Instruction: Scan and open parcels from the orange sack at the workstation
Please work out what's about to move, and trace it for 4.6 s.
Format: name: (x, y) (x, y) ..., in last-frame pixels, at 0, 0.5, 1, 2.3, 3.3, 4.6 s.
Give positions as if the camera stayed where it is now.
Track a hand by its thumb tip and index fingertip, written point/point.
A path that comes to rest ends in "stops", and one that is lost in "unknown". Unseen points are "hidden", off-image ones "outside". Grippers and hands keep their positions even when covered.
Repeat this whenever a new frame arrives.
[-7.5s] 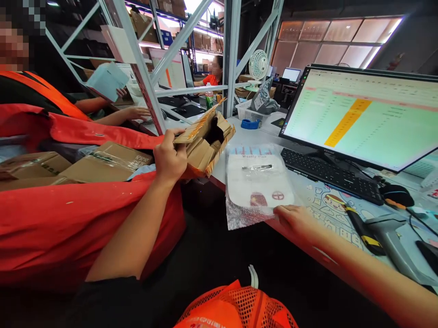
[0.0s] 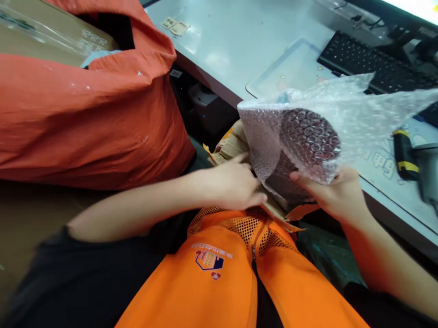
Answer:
brown cardboard box with yellow tape: (257, 182) (255, 186) (267, 182) (240, 174) (248, 168) (235, 175)
bubble-wrapped flat item: (301, 146) (304, 153) (258, 151) (244, 167) (246, 158) hidden
left hand: (263, 191)/(251, 187) (243, 155)/(232, 145) (245, 159)/(230, 149) (203, 201)/(220, 161) (230, 161)/(203, 109) (193, 183)/(222, 151)
right hand: (292, 177)/(304, 187) (294, 186)/(312, 198) (257, 172)/(268, 167) (292, 182)/(283, 167) (289, 162)/(302, 139) (261, 205)/(256, 166)

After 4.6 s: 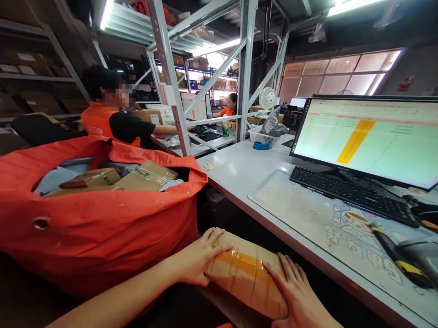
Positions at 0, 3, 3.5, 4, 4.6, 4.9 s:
brown cardboard box with yellow tape: (245, 278) (248, 135) (248, 135) (248, 140) (254, 162) (248, 140)
yellow tape dispenser with clear tape: hidden hidden hidden (225, 88) (250, 108) (255, 113)

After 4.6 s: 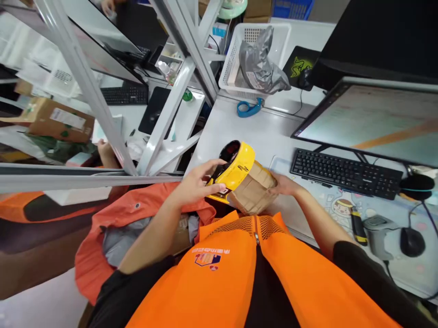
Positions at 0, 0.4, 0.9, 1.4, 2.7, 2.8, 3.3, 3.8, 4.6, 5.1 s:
brown cardboard box with yellow tape: (253, 187) (242, 186) (242, 186) (242, 186) (242, 186) (242, 186) (242, 186) (242, 186) (240, 176) (237, 172)
yellow tape dispenser with clear tape: (233, 169) (250, 217) (298, 210) (277, 219) (278, 231) (277, 226) (276, 218) (277, 186) (256, 149) (248, 150)
left hand: (226, 186)/(227, 164) (248, 221)/(257, 202) (228, 197)/(232, 189) (270, 205)/(271, 190) (245, 193)/(240, 185) (245, 190)/(237, 182) (233, 196)/(236, 193) (237, 177)/(239, 175) (232, 134)/(233, 139) (233, 136)/(234, 139)
right hand: (268, 192)/(266, 171) (270, 225)/(264, 193) (301, 219)/(294, 214) (280, 219)/(279, 218) (282, 232)/(279, 231) (281, 228)/(282, 231) (278, 221)/(274, 202) (277, 192)/(277, 176) (254, 150)/(262, 142) (247, 151)/(254, 143)

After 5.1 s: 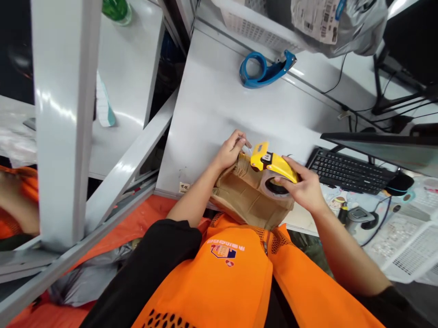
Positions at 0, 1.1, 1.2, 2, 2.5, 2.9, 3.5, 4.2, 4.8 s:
yellow tape dispenser with clear tape: (274, 170) (274, 161) (273, 161) (269, 162) (270, 161) (270, 161) (267, 161) (268, 157) (258, 154)
left hand: (247, 140)/(245, 142) (251, 139)/(246, 143) (250, 139)/(246, 143) (227, 155)/(233, 144) (233, 150)/(236, 150) (230, 154)/(233, 156) (225, 161)/(229, 154) (228, 141)/(232, 145) (212, 153)/(212, 155)
right hand: (277, 177)/(282, 157) (276, 167)/(281, 151) (275, 168)/(280, 151) (270, 167)/(269, 150) (271, 167)/(271, 150) (270, 167)/(270, 150) (269, 167)/(267, 149) (269, 164)/(269, 147) (261, 160)/(258, 143)

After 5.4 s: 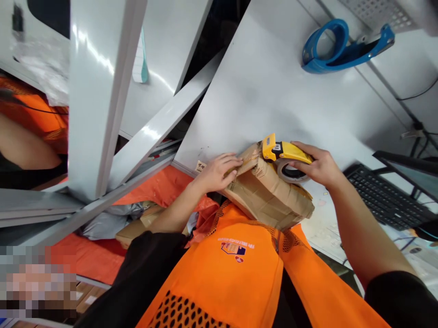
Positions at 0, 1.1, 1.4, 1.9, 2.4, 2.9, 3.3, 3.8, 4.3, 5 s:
brown cardboard box with yellow tape: (269, 190) (273, 215) (273, 228) (279, 240) (255, 224) (249, 211) (248, 212) (249, 210) (249, 210) (251, 204)
yellow tape dispenser with clear tape: (287, 156) (280, 182) (288, 213) (336, 260) (313, 237) (308, 238) (309, 242) (323, 240) (355, 240) (356, 248)
left hand: (237, 170)/(244, 166) (263, 202)/(257, 156) (263, 226)/(262, 181) (263, 255)/(277, 237) (222, 241)/(233, 201) (262, 236)/(279, 200) (259, 227)/(274, 208) (258, 225)/(266, 209) (258, 228)/(263, 212) (292, 240)/(295, 213)
right hand: (289, 163)/(290, 142) (285, 190)/(284, 166) (296, 225)/(296, 198) (344, 267)/(364, 270) (321, 245)/(324, 231) (317, 247)/(320, 233) (320, 251)/(319, 237) (331, 250)/(330, 233) (362, 252)/(373, 238) (362, 261)/(368, 239)

